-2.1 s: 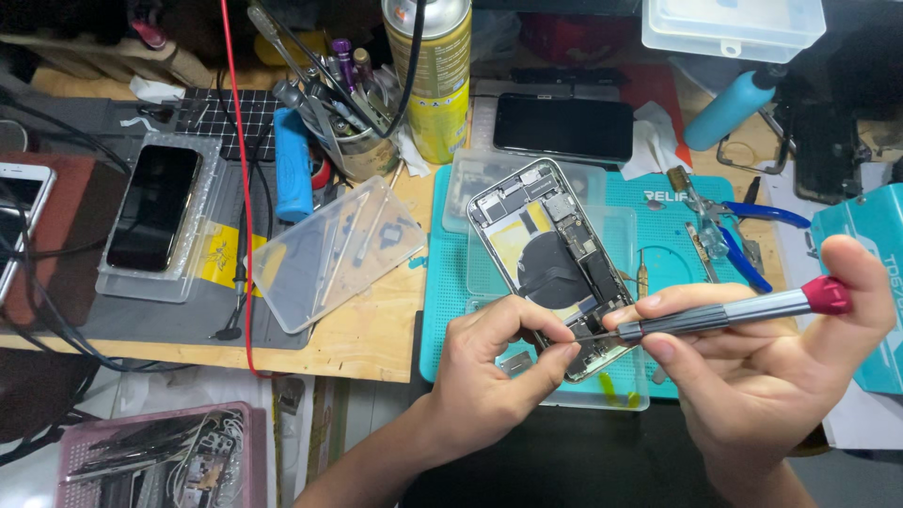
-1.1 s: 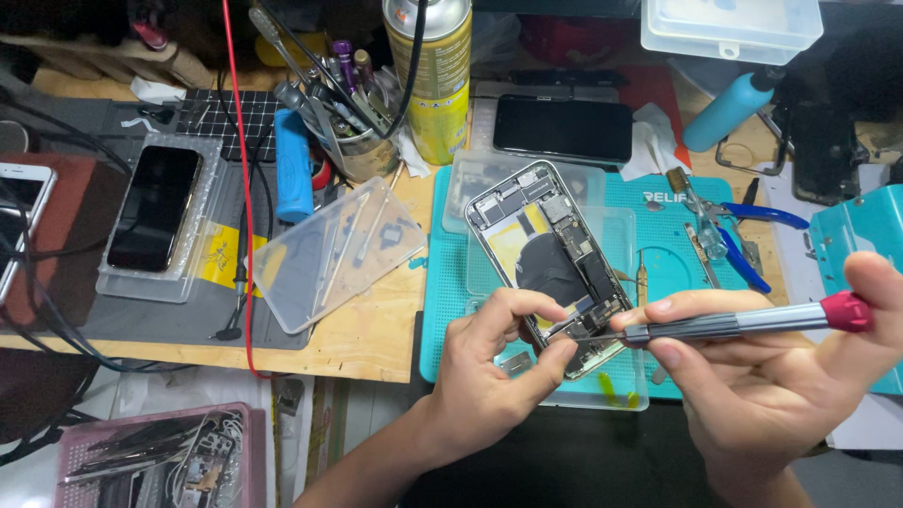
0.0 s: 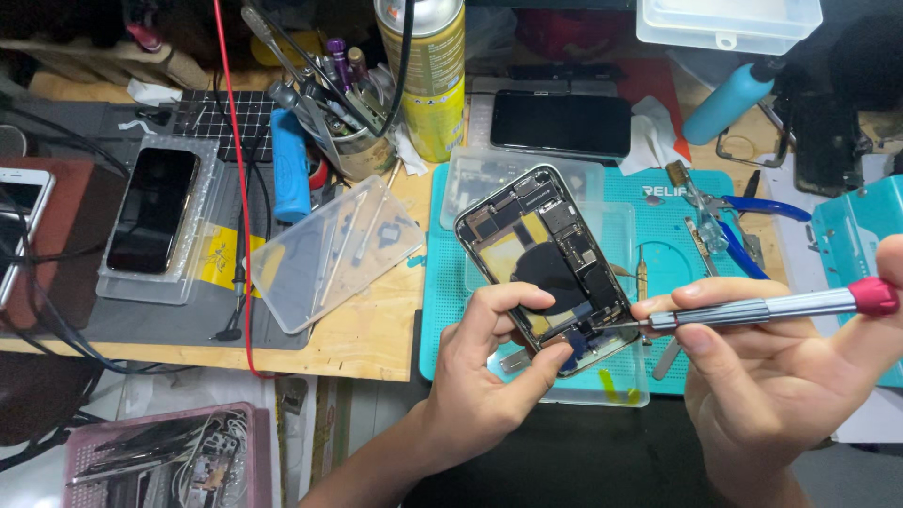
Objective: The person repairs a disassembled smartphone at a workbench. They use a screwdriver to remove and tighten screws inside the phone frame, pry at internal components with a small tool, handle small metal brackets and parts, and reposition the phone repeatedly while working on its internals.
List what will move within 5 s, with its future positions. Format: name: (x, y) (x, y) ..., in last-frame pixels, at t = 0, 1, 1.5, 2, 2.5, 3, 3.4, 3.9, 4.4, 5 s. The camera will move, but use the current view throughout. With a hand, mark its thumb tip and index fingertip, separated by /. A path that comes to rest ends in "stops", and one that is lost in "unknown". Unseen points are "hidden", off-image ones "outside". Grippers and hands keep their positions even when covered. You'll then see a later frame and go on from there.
opened smartphone frame: (546, 270) (520, 249) (479, 246) (469, 247) (473, 268) (475, 270) (468, 249) (467, 248) (457, 257) (451, 253)
silver screwdriver with red cap: (758, 310) (755, 283) (608, 267) (597, 265) (581, 268) (582, 269) (615, 244) (642, 237) (633, 241) (632, 243)
left hand: (562, 353)/(543, 300) (543, 321)/(483, 236) (514, 292)/(515, 266) (515, 275)/(519, 248) (527, 293)/(520, 264) (529, 297)/(523, 268) (519, 274)/(514, 251) (519, 271)/(513, 244) (514, 272)/(507, 244) (506, 272)/(499, 246)
right hand: (693, 322)/(862, 257) (701, 297)/(851, 217) (598, 285)/(590, 254) (585, 275)/(570, 263) (566, 278)/(550, 260) (564, 281)/(551, 265) (600, 254)/(587, 251) (655, 205)/(626, 245) (648, 214)/(619, 247) (647, 215)/(620, 248)

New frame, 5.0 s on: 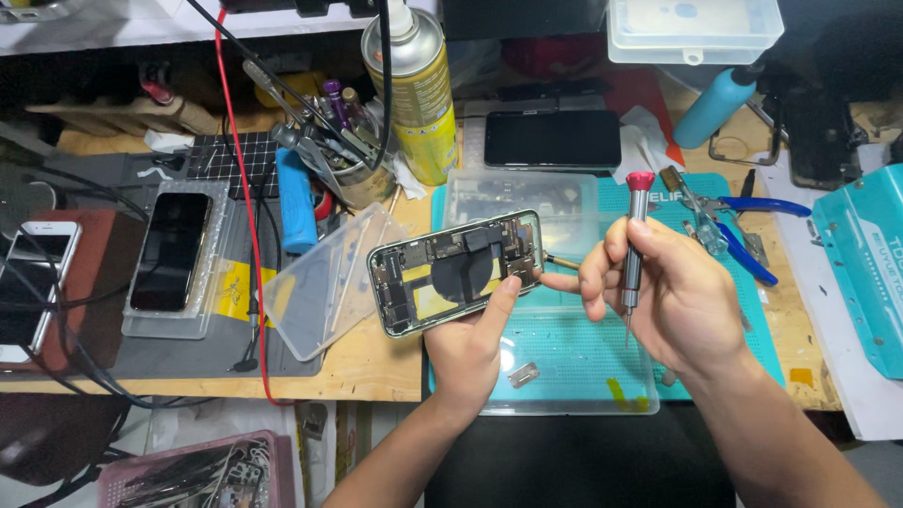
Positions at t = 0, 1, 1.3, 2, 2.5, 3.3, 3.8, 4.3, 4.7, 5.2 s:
opened smartphone frame: (456, 271) (464, 263) (466, 263) (469, 269) (468, 277) (465, 278) (470, 279) (459, 273) (467, 272) (476, 270)
silver screwdriver with red cap: (634, 250) (577, 254) (580, 254) (576, 285) (579, 284) (586, 277) (587, 282) (683, 233) (722, 264) (709, 298)
left hand: (512, 286)/(503, 261) (517, 283)/(511, 258) (518, 289)/(508, 255) (521, 302)/(510, 264) (522, 303)/(519, 276) (517, 301)/(513, 271) (521, 306)/(524, 282) (509, 295)/(494, 257) (519, 296)/(500, 256) (531, 293)/(523, 266)
right hand: (646, 221)/(622, 255) (544, 284)/(538, 261) (545, 279)/(538, 262) (561, 297)/(550, 276) (542, 301)/(554, 294) (554, 298)/(543, 281) (550, 302)/(545, 286) (672, 210)/(618, 230) (709, 267)/(676, 251) (663, 310)/(730, 253)

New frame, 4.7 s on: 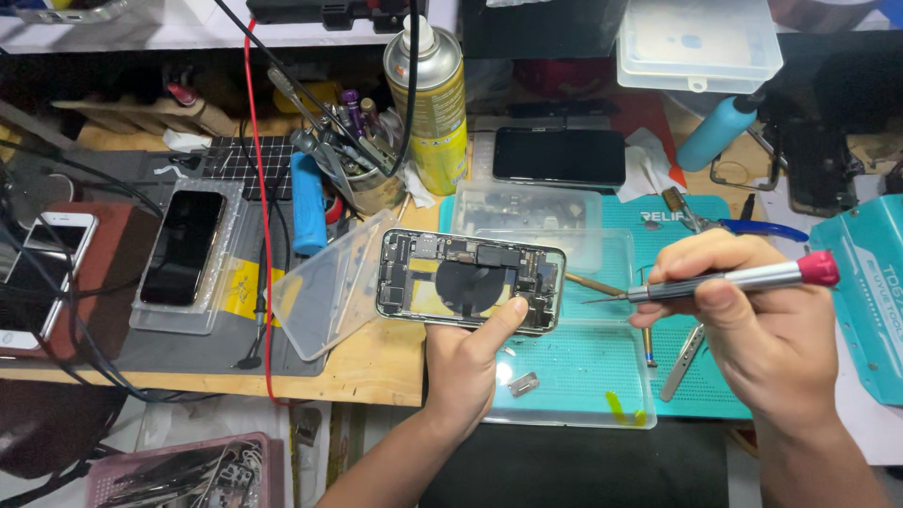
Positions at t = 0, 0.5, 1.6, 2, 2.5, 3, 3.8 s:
opened smartphone frame: (470, 281) (480, 279) (492, 286) stops
silver screwdriver with red cap: (720, 282) (707, 315) (684, 288) (678, 288) stops
left hand: (521, 306)/(503, 266) (532, 304)/(526, 277) (542, 312)/(542, 292) (542, 315)/(546, 298) (542, 314)/(546, 301) (545, 315)/(539, 288) (544, 316)/(540, 285)
right hand: (708, 285)/(675, 268) (661, 326)/(728, 272) (640, 296)/(750, 221) (639, 297)/(742, 221) (638, 296)/(740, 221) (639, 299)/(736, 223) (636, 297)/(732, 225)

